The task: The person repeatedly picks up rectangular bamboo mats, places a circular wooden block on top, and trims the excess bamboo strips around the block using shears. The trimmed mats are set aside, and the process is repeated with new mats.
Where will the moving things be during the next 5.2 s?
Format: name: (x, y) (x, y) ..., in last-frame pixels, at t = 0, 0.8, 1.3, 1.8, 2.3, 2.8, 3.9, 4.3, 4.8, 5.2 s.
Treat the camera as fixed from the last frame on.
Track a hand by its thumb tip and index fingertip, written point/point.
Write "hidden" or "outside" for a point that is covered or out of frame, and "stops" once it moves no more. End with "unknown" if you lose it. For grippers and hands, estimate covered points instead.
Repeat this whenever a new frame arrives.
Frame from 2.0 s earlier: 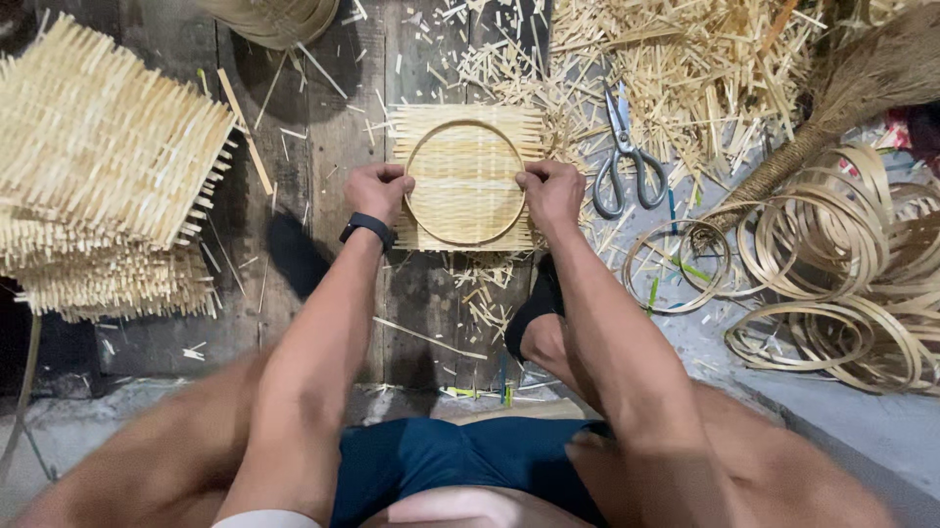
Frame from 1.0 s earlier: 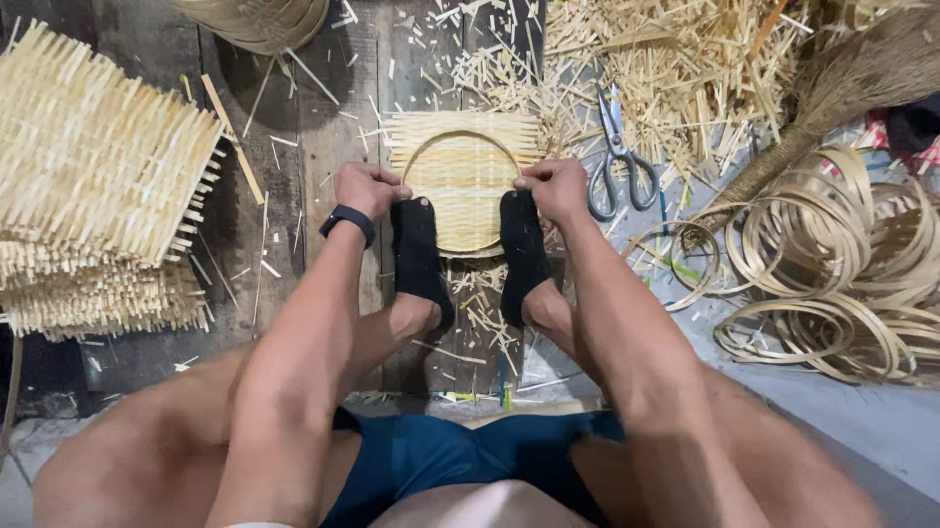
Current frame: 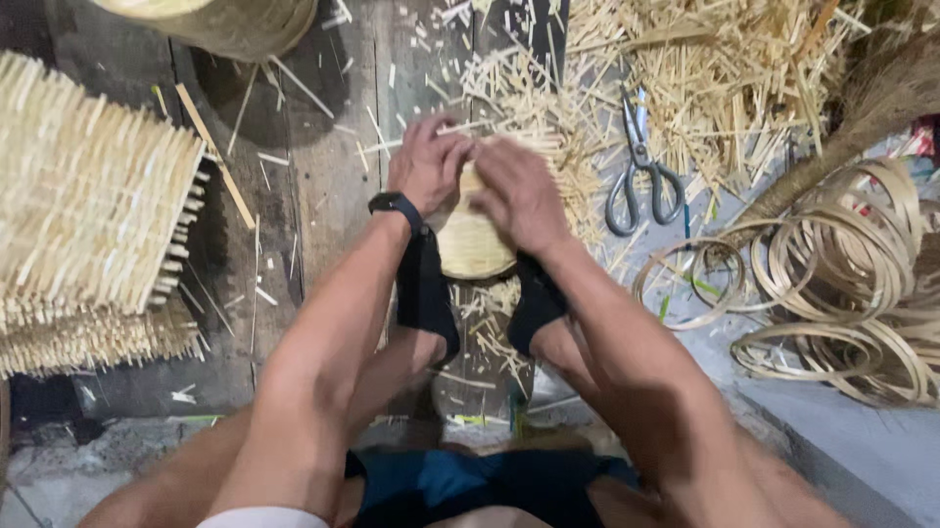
woven bamboo mat: (476, 217) (473, 212) (474, 217) (480, 213) (475, 228) (491, 228) (482, 235) stops
bamboo hoop: (479, 213) (473, 212) (472, 215) (480, 213) (475, 228) (491, 228) (482, 235) stops
round wooden block: hidden hidden (472, 211) (481, 213) (476, 226) (491, 226) (485, 236) stops
metal shears: (639, 158) (639, 158) (635, 160) (629, 218) (538, 259) (563, 221) (571, 208) (573, 204) stops
left hand: (469, 145)/(469, 142) (486, 179)/(466, 160) (447, 269)/(444, 229) (507, 251)/(486, 172) (496, 264)/(492, 183) (517, 263)/(501, 190) (513, 266)/(493, 191) (495, 279)/(512, 209) (509, 268)/(498, 192) (487, 279)/(513, 211)
right hand: (470, 204)/(469, 169) (640, 156)/(643, 154) (642, 223)/(665, 207) (609, 249)/(625, 245) (525, 280)/(534, 297) (570, 254)/(602, 236) (590, 226)/(613, 215) (587, 227)/(614, 213) stops

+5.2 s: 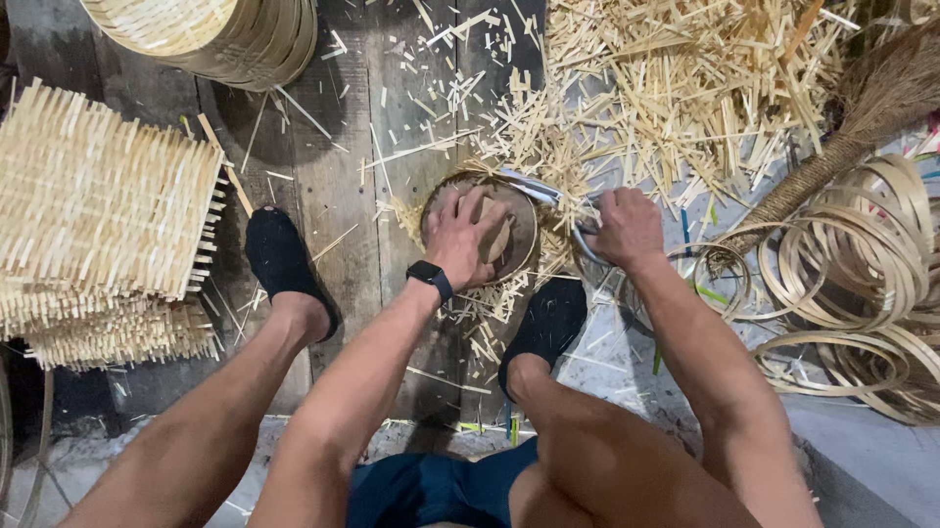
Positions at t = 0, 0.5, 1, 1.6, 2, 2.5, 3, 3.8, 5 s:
round wooden block: (480, 229) (482, 226) (481, 223) (480, 229) (480, 230) (485, 228) (491, 236) (491, 229) (537, 231)
metal shears: (562, 201) (567, 205) (561, 201) (558, 207) (550, 199) (655, 161) (644, 162) stops
left hand: (484, 273)/(506, 208) (509, 260)/(486, 186) (508, 255)/(494, 184) (507, 262)/(501, 192) (490, 280)/(514, 210) (484, 182)/(468, 162) (501, 184)/(495, 179) (438, 224)/(437, 223) (414, 187)/(414, 199)
right hand: (575, 225)/(604, 208) (574, 229)/(608, 204) (572, 225)/(603, 201) (573, 224)/(603, 208) (576, 219)/(594, 198) (600, 216)/(624, 197) (536, 227)/(541, 228) (544, 246)/(541, 248) (566, 240)/(549, 223)

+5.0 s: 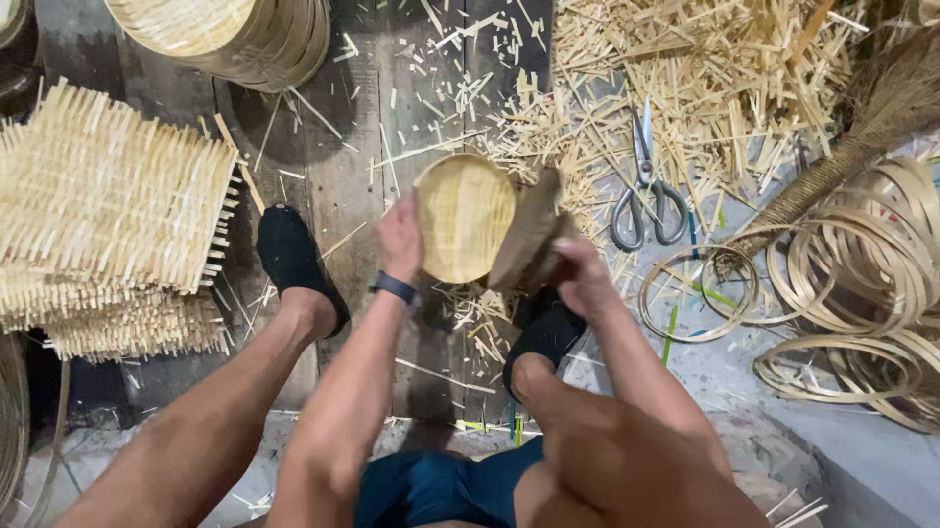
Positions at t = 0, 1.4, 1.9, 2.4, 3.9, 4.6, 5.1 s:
woven bamboo mat: (464, 219) outside outside stops
bamboo hoop: (464, 219) outside outside outside hidden hidden hidden
round wooden block: (532, 232) (629, 203) (614, 197) (469, 210) hidden hidden hidden
woven bamboo mat: (125, 188) (125, 188) (125, 188) (125, 188) (465, 211) (465, 206) (474, 216)
bamboo hoop: (698, 295) (698, 295) (698, 295) (698, 295) (698, 295) (698, 295) (725, 300)
left hand: (411, 190)/(413, 202) (200, 45)/(216, 38) (308, 87)/(276, 41) (397, 191)/(385, 177) (441, 256)/(411, 216) (405, 222)/(388, 205) (345, 200)/(314, 188)
right hand: (559, 241)/(544, 225) (602, 218)/(670, 178) (617, 209)/(649, 177) (521, 217)/(514, 215) (518, 215)/(523, 201) (572, 213)/(594, 200) (668, 326)/(672, 325)

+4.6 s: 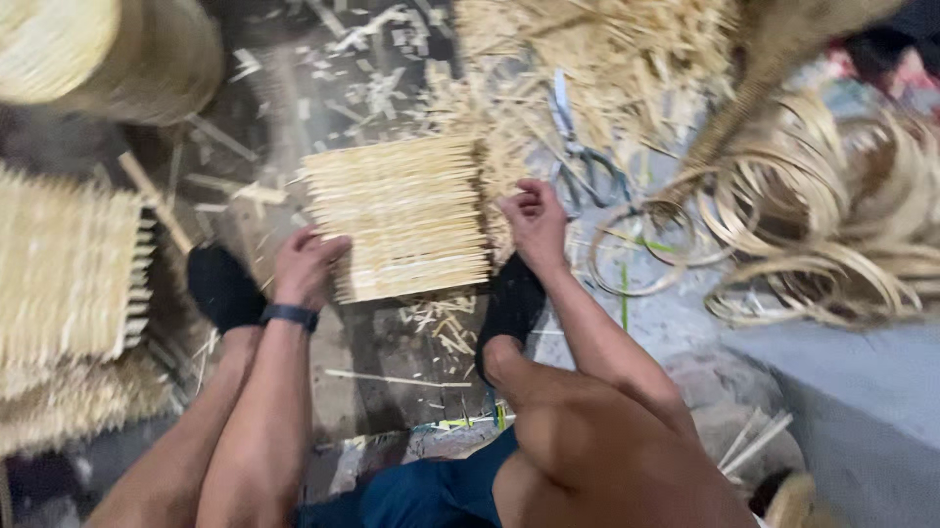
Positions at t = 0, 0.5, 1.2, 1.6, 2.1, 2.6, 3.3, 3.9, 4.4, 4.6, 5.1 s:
woven bamboo mat: (399, 217) (408, 225) (408, 225) (408, 225) (408, 225) (408, 225) (408, 225) (408, 225) (408, 225) (408, 225) (423, 219)
bamboo hoop: (640, 249) (654, 261) (507, 228) (410, 244) (416, 283) (399, 230) (404, 230) (406, 231) (409, 238) (407, 236) (415, 238)
left hand: (344, 243)/(324, 229) (274, 232)/(240, 225) (366, 181)/(418, 199) (283, 194)/(293, 228) (323, 211)/(326, 244) (317, 212)/(324, 221) (343, 229)/(334, 224) (348, 237)/(339, 232) (350, 240)/(339, 236) (354, 228)/(343, 212) (389, 184)/(390, 175)
right hand: (504, 206)/(522, 190) (614, 296)/(617, 295) (654, 163)/(631, 207) (497, 164)/(513, 216) (449, 196)/(488, 229) (461, 213)/(470, 202) (467, 218)/(472, 205) (466, 215)/(472, 203) (462, 216)/(470, 204) (436, 248)/(450, 200) (400, 301)/(384, 252)

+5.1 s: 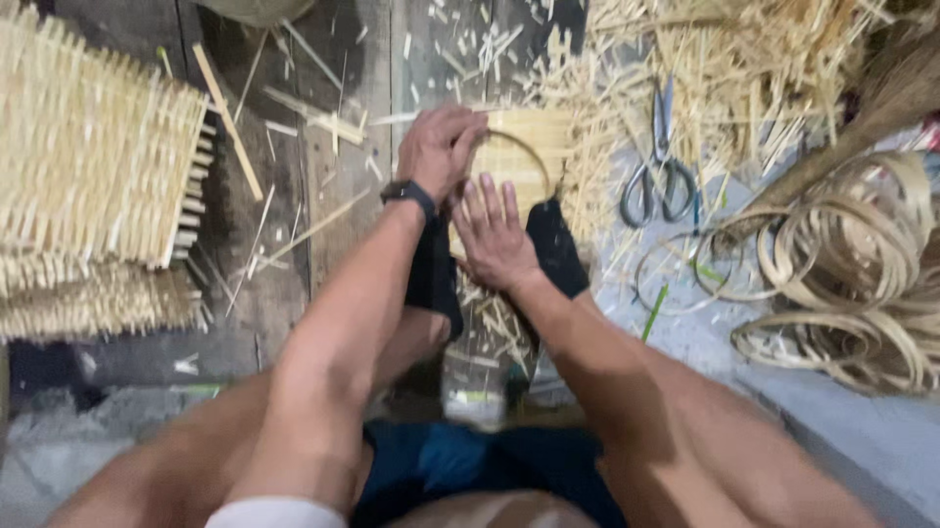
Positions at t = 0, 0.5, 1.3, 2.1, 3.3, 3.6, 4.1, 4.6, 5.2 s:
round wooden block: hidden hidden (488, 169) (497, 183) (499, 200) (499, 200) (502, 200) (506, 209) (502, 210)
metal shears: (660, 158) (660, 158) (660, 158) (651, 204) (583, 192) (588, 195) (589, 188) (580, 180) (570, 177)
woven bamboo mat: (502, 173) (486, 192) (515, 202) (496, 185) (495, 198) (494, 200) (498, 200) (501, 207) (499, 209)
bamboo hoop: (489, 191) (486, 187) (503, 198) (498, 185) (497, 198) (496, 200) (501, 200) (503, 207) (501, 209)
left hand: (478, 125)/(479, 116) (477, 117)/(476, 118) (465, 230)/(477, 217) (508, 224)/(506, 144) (505, 238)/(520, 160) (523, 238)/(492, 156) (513, 248)/(513, 160) (501, 256)/(534, 181) (515, 257)/(519, 175)
right hand: (451, 254)/(451, 198) (506, 126)/(502, 123) (709, 227)/(711, 226) (612, 236)/(624, 237) (585, 216)/(617, 201) (594, 214)/(621, 197) (594, 212)/(622, 188) (588, 209)/(617, 189) (592, 199)/(611, 178)

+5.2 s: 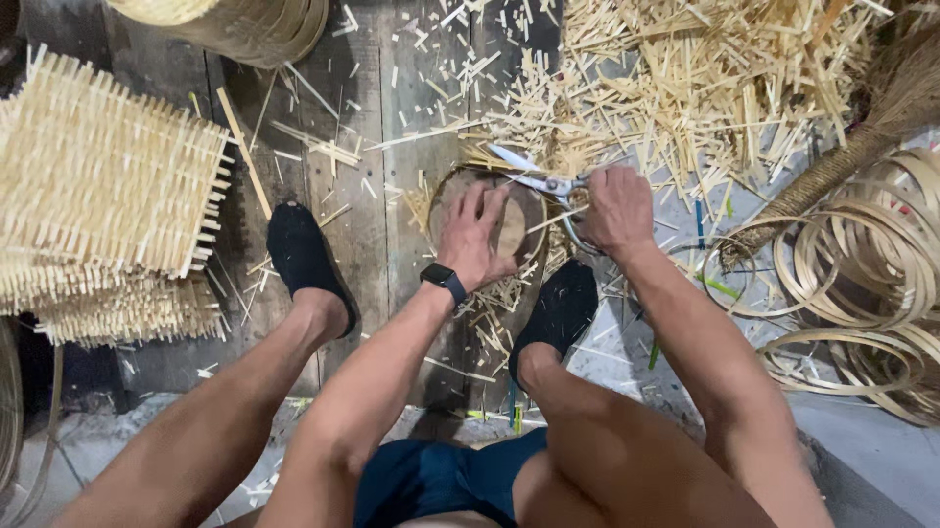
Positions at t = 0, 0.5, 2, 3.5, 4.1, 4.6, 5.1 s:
round wooden block: (489, 221) (479, 224) (480, 219) (492, 224) (482, 209) (538, 209) (584, 218)
metal shears: (558, 188) (554, 190) (573, 181) (657, 154) stops
woven bamboo mat: (488, 221) (478, 222) (479, 219) (492, 227) (482, 212) (515, 200) (456, 206)
bamboo hoop: (488, 221) (478, 222) (479, 219) (492, 227) (482, 210) (516, 197) (456, 206)
left hand: (505, 267)/(502, 188) (470, 280)/(510, 210) (472, 265)/(513, 215) (441, 216)/(434, 213) (452, 244)/(457, 244) (507, 217)/(493, 191) (402, 168)/(409, 175)
right hand: (584, 208)/(602, 187) (581, 213)/(599, 194) (582, 206)/(605, 194) (545, 234)/(547, 237) (530, 239)/(532, 245) (520, 235)/(553, 200) (615, 236)/(600, 201)

